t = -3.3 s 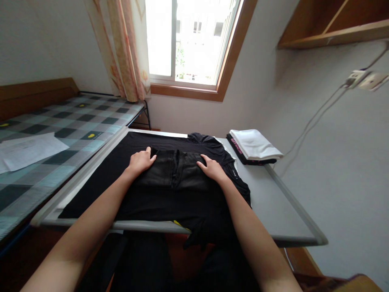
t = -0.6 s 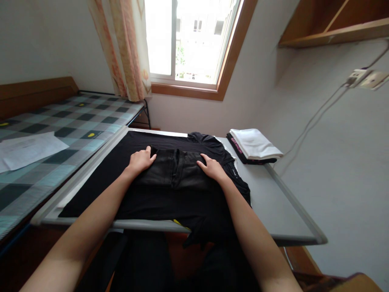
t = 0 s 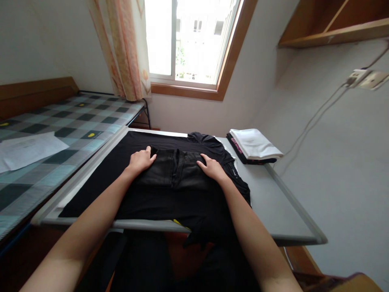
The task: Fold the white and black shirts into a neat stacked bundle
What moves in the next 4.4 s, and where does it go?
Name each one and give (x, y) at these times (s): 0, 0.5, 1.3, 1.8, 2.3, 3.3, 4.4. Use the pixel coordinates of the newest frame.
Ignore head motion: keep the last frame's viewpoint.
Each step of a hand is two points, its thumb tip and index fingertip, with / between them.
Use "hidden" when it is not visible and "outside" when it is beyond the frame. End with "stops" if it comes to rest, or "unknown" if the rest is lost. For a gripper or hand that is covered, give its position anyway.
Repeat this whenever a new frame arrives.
folded dark gray-black garment: (176, 169) (175, 169) (176, 169) (176, 169) (173, 169) (184, 165) (166, 165)
left hand: (156, 155)/(149, 152) (156, 155)/(149, 153) (173, 164)/(172, 154) (176, 166)/(174, 154) (149, 151)/(140, 151) (160, 150)/(150, 147) unknown
right hand: (198, 162)/(201, 155) (198, 162)/(201, 155) (195, 160)/(197, 151) (183, 170)/(182, 160) (201, 159)/(207, 167) (207, 157)/(211, 152) (188, 159)/(186, 155)

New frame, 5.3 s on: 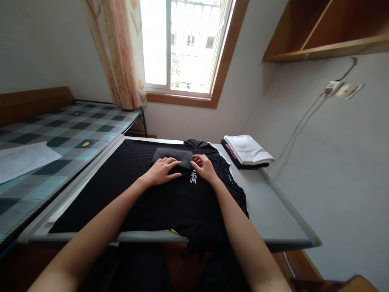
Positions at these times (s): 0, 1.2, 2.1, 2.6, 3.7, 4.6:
left hand: (180, 174)/(183, 163) (157, 161)/(157, 156) (155, 151)/(162, 156) (182, 176)/(183, 164) (173, 171)/(178, 161) (172, 167)/(173, 157)
right hand: (192, 163)/(192, 158) (184, 170)/(183, 156) (187, 163)/(189, 148) (189, 160)/(187, 148) (184, 167)/(185, 167) (175, 176)/(176, 163)

